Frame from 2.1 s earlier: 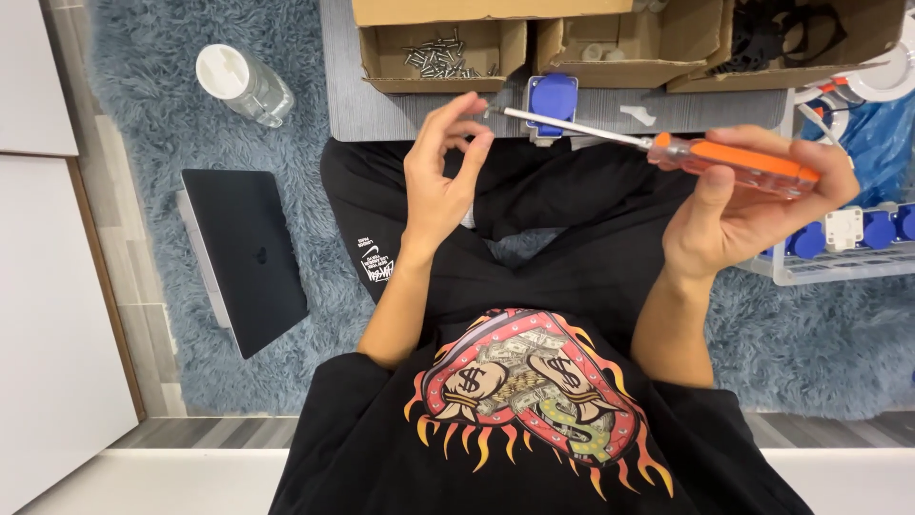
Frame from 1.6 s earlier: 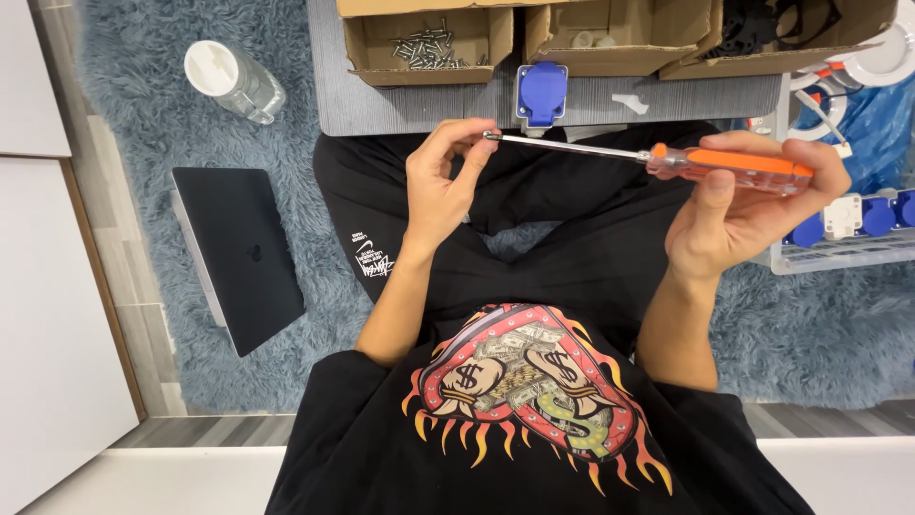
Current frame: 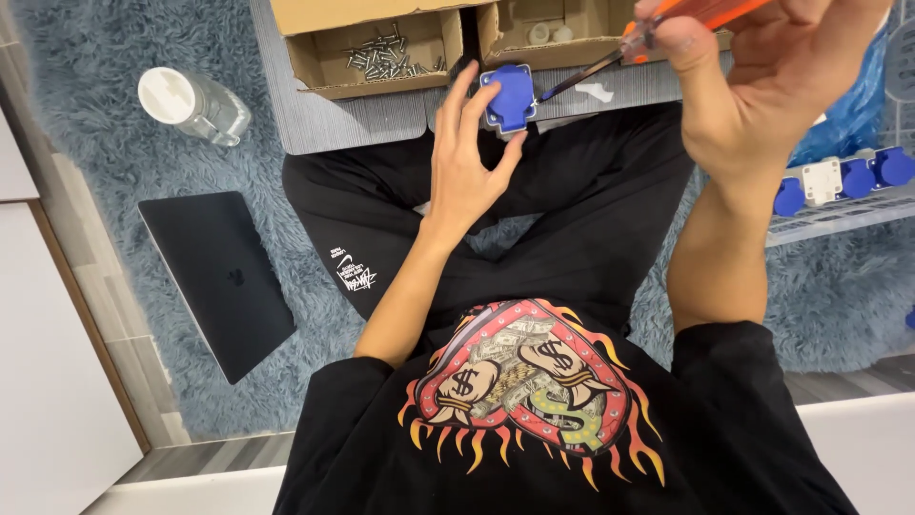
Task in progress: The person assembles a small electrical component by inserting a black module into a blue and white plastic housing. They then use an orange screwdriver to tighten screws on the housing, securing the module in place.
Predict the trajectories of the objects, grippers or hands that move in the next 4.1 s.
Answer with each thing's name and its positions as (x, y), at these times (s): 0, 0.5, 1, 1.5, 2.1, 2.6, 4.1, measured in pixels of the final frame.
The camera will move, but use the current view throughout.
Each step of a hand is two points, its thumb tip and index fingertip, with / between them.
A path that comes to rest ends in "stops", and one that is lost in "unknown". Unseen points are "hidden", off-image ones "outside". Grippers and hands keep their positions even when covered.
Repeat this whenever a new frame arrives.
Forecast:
orange-handled screwdriver: (650, 34) (638, 38) (627, 41) (629, 49) (621, 54) (626, 50) (625, 58)

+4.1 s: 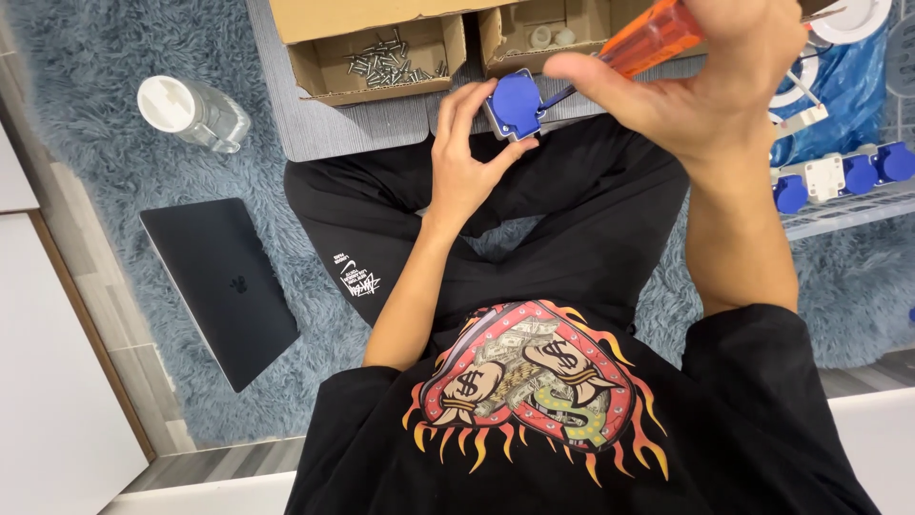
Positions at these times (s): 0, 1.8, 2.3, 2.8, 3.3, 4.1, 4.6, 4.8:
orange-handled screwdriver: (623, 56) (608, 55) (593, 67) (590, 57) (644, 51) (558, 204) (560, 213) (555, 204)
blue and white socket housing: (515, 106) (516, 105) (517, 102) (516, 102) (516, 104) (514, 107) (516, 155) (526, 170)
left hand: (534, 139)/(494, 84) (534, 139)/(495, 83) (534, 138)/(494, 82) (534, 136)/(494, 83) (533, 134)/(495, 82) (549, 129)/(494, 77) (533, 181)/(497, 119) (532, 206)/(512, 140)
right hand: (555, 76)/outside (614, 70)/(628, 23) (572, 72)/(591, 14) (552, 66)/(595, 48) (625, 25)/outside (558, 208)/(569, 192) (558, 215)/(555, 202) (561, 187)/(559, 176)

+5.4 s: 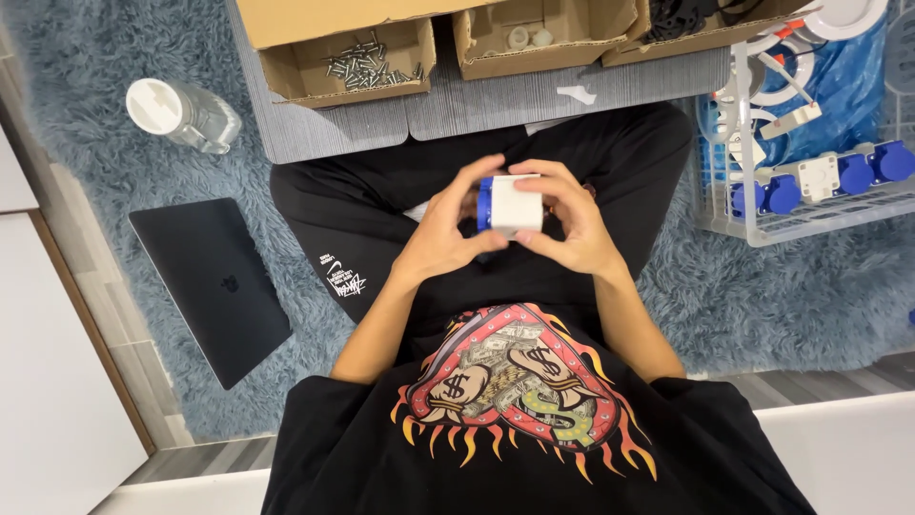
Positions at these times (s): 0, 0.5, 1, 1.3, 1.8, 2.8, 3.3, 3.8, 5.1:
blue and white socket housing: (510, 203) (513, 203) (508, 205) (503, 200) (503, 204) (496, 200) (499, 202) (493, 210) (495, 209)
left hand: (514, 240)/(499, 157) (518, 234)/(504, 167) (512, 240)/(503, 174) (506, 230)/(492, 162) (508, 238)/(500, 186) (501, 228)/(488, 168) (505, 234)/(496, 189) (496, 222)/(494, 180) (504, 238)/(487, 174)
right hand: (515, 236)/(515, 181) (529, 213)/(526, 169) (533, 208)/(526, 161) (512, 232)/(516, 183) (520, 213)/(520, 163) (509, 230)/(512, 176) (514, 214)/(513, 165) (504, 237)/(504, 185) (507, 229)/(511, 171)

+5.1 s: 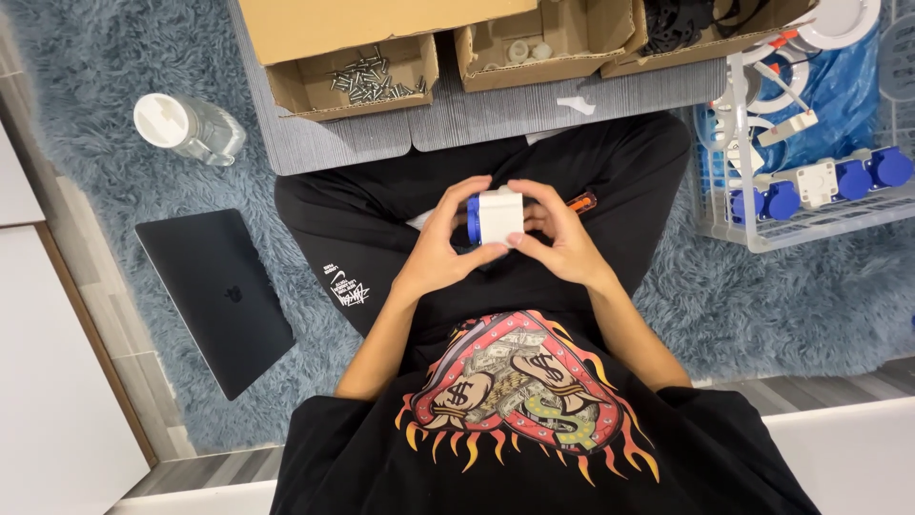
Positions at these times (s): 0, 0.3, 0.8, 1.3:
left hand: (506, 246)/(488, 183) (502, 237)/(496, 192) (503, 247)/(483, 182) (505, 247)/(498, 202)
right hand: (509, 237)/(512, 180) (505, 254)/(498, 206) (507, 239)/(510, 182) (523, 224)/(508, 182)

